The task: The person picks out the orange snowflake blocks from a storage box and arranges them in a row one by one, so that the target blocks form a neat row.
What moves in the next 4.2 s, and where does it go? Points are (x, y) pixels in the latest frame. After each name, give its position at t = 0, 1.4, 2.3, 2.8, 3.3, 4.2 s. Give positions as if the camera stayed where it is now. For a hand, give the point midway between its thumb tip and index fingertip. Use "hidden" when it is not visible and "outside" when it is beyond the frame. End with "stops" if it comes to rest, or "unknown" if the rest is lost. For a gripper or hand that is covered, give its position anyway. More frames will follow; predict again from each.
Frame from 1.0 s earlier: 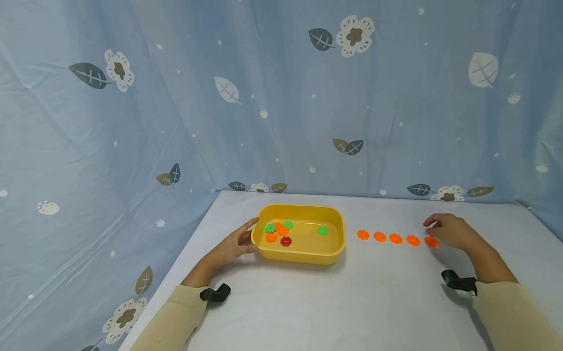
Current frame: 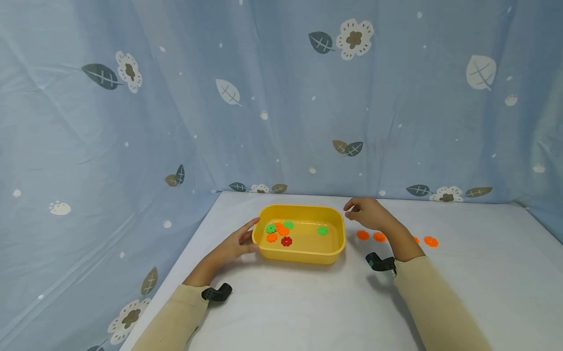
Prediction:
orange snowflake block: (284, 232) (284, 232) (296, 232) (296, 234) (301, 234) (327, 223)
right hand: (345, 214) (287, 238) (294, 236) (296, 238) (300, 235) (327, 223)

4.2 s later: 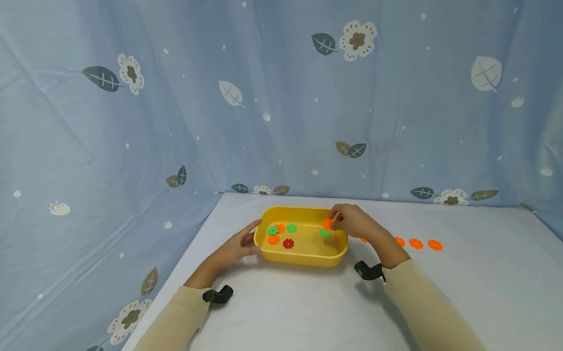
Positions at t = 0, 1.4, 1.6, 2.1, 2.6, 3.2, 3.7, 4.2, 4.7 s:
orange snowflake block: (329, 225) (391, 228) (400, 231) (421, 238) (440, 241) (453, 244) stops
right hand: (330, 225) (394, 230) (403, 233) (427, 239) (447, 242) (461, 245) unknown

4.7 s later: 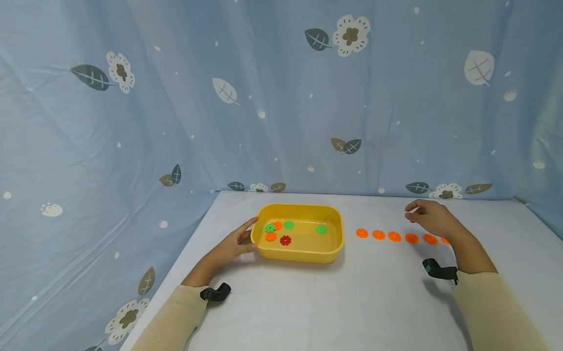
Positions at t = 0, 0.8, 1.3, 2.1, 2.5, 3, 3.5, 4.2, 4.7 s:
orange snowflake block: (271, 236) (271, 236) (271, 236) (271, 236) (276, 238) (279, 238) (280, 239) (296, 228) (318, 222)
right hand: (405, 215) (343, 211) (308, 221) (272, 244) (275, 246) (280, 242) (280, 238) (297, 229) (320, 222)

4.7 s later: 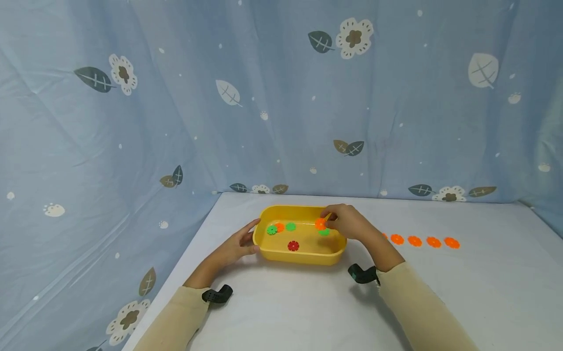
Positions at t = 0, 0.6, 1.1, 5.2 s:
orange snowflake block: (321, 224) (349, 224) (372, 228) (471, 245)
right hand: (322, 224) (351, 223) (374, 228) unknown

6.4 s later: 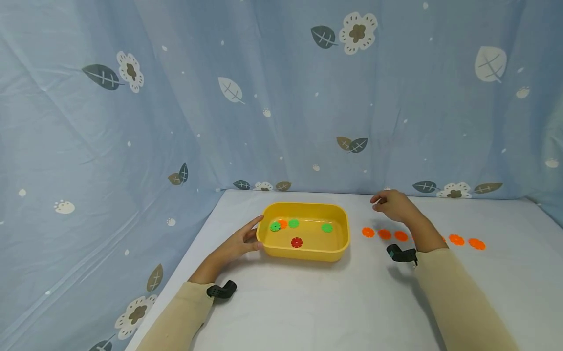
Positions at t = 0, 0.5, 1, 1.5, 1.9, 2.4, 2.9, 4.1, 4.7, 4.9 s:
orange snowflake block: (283, 224) (283, 224) (283, 224) (283, 224) (283, 224) (290, 233) (290, 233) (312, 218) (334, 214) (343, 213)
right hand: (372, 206) (333, 206) (302, 217) (284, 232) (283, 235) (288, 235) (290, 235) (314, 219) (337, 214) (346, 214)

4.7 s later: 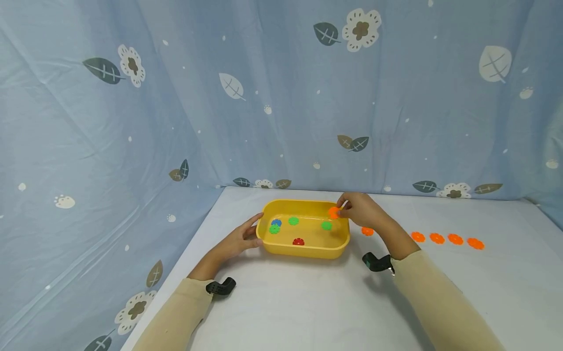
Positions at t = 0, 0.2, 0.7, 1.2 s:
orange snowflake block: (334, 213) (343, 211) (365, 217) (389, 223)
right hand: (337, 213) (346, 212) (369, 217) (393, 225)

